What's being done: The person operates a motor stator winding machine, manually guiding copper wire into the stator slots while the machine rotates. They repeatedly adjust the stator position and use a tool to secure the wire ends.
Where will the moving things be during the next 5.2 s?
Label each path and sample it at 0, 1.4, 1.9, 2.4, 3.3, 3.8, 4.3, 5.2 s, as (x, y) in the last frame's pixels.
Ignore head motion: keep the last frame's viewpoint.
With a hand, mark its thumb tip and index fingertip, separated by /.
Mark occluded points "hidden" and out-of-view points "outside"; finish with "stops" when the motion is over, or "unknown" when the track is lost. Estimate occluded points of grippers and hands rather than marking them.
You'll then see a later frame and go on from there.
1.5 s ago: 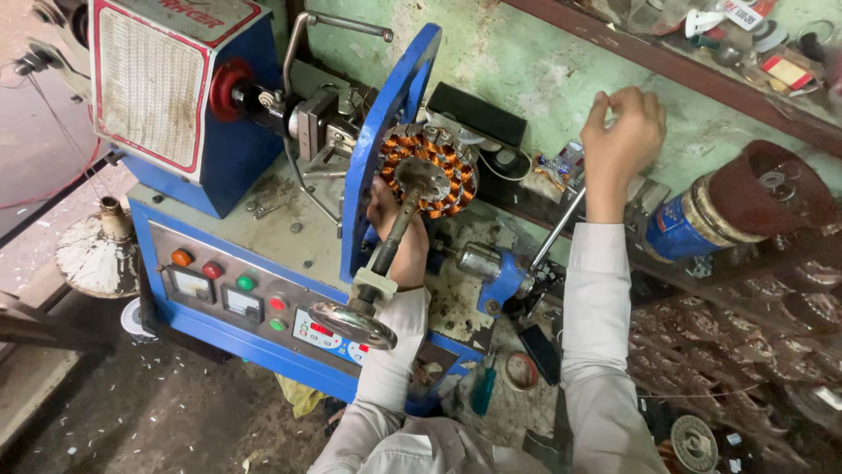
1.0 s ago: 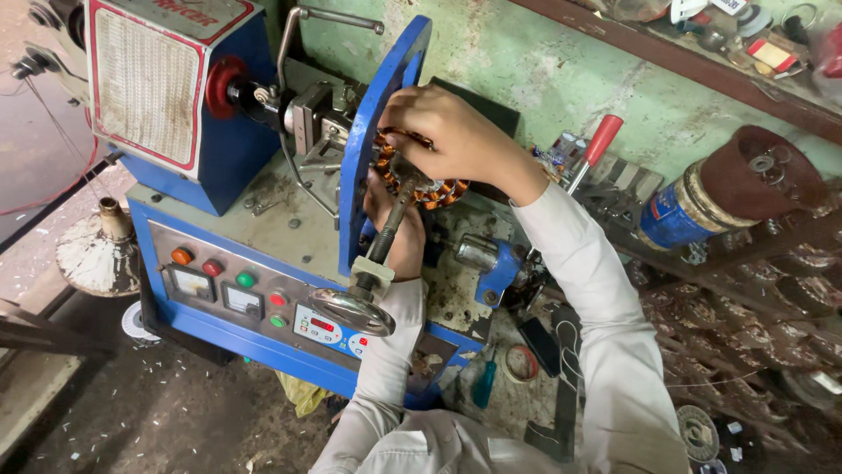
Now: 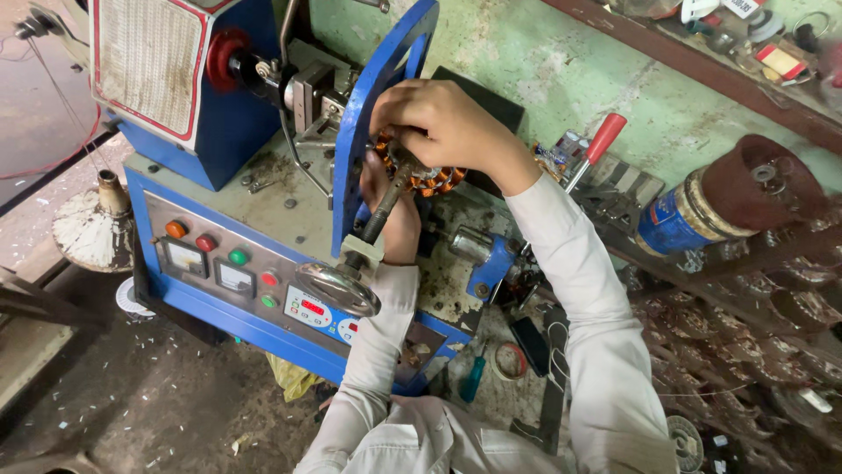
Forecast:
copper-wound motor stator: (417, 158) hidden hidden hidden (413, 138) (410, 145) (410, 145) (417, 124)
left hand: (371, 155)/(377, 135) (295, 337)/(287, 310) (334, 330)/(334, 314) (438, 286)/(448, 271) (456, 294)/(454, 279) (453, 297)/(453, 285) (457, 295)/(459, 285) (476, 140)/(464, 150)

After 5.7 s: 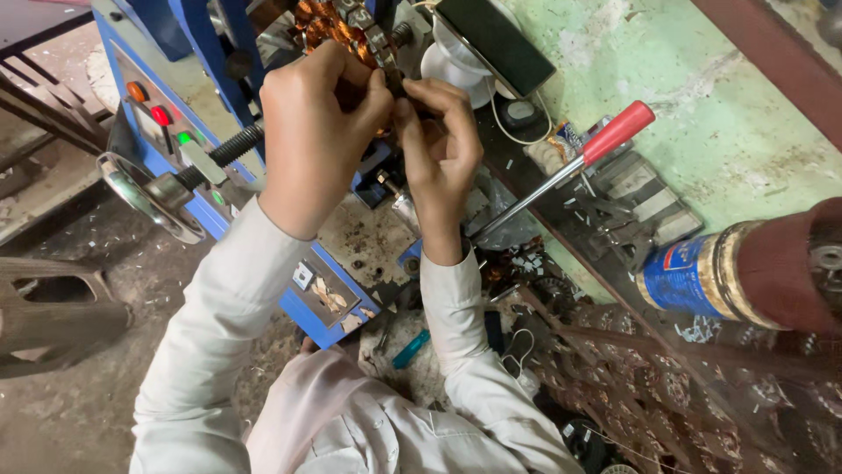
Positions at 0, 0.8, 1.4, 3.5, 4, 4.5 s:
teal-handled screwdriver: (414, 346) (414, 346) (414, 346) (414, 346) (414, 346) (455, 350)
left hand: (381, 73)/(358, 87) (390, 84)/(361, 88) (392, 86)/(384, 74) unknown
right hand: (404, 108)/(408, 86) (410, 113)/(417, 81) (415, 106)/(418, 77) (453, 285)/(459, 269) (462, 376)/(467, 372) (446, 353)/(458, 355)

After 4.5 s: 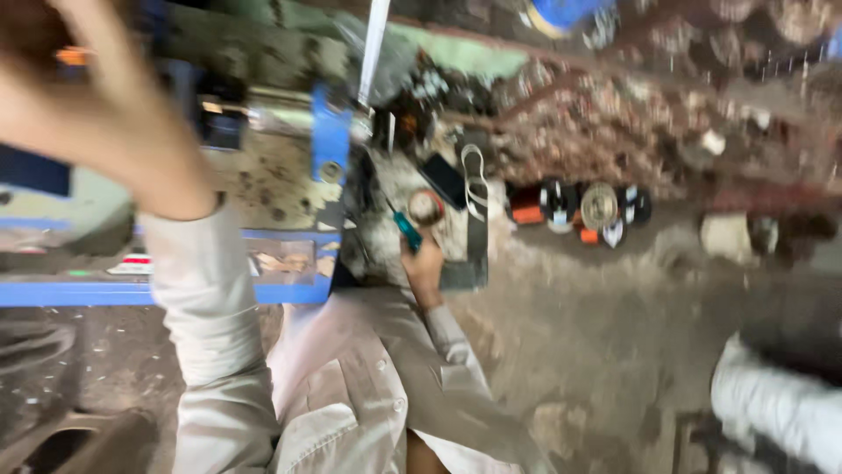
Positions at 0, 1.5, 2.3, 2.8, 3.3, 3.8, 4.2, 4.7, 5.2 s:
teal-handled screwdriver: (405, 228) outside outside outside outside outside outside outside outside
left hand: outside (83, 16)/(51, 38) (81, 12)/(60, 58) (66, 2)/(52, 53) outside/(52, 43) outside/(46, 46) outside/(36, 35) (88, 19)/(46, 24) (95, 41)/(57, 32)
right hand: (403, 235)/(415, 228) outside outside outside outside outside outside (225, 6)/outside outside

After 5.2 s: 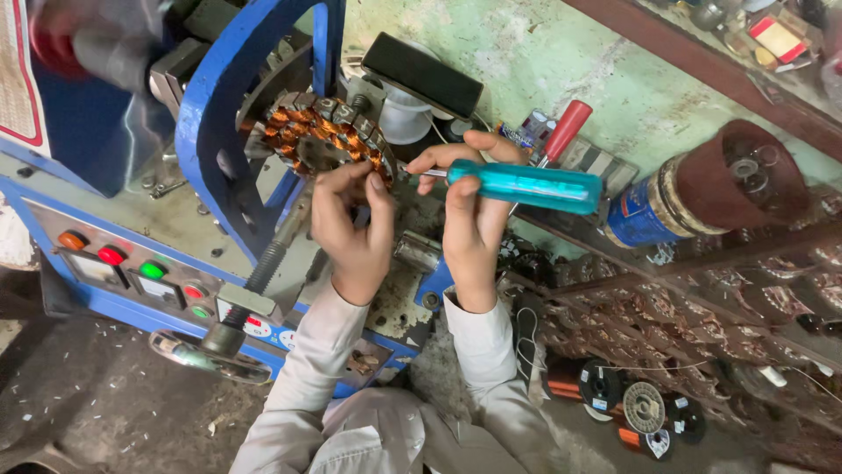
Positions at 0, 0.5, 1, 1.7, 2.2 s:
teal-handled screwdriver: (510, 183) (474, 212) (474, 193) (545, 322) (434, 349)
left hand: (374, 177)/(362, 169) (377, 192)/(364, 171) (376, 193)/(363, 169) (379, 201)/(366, 177) (142, 359)/(138, 351)
right hand: (462, 178)/(467, 138) (423, 189)/(449, 166) (410, 168)/(439, 154) (521, 313)/(524, 297) (417, 354)/(424, 352)

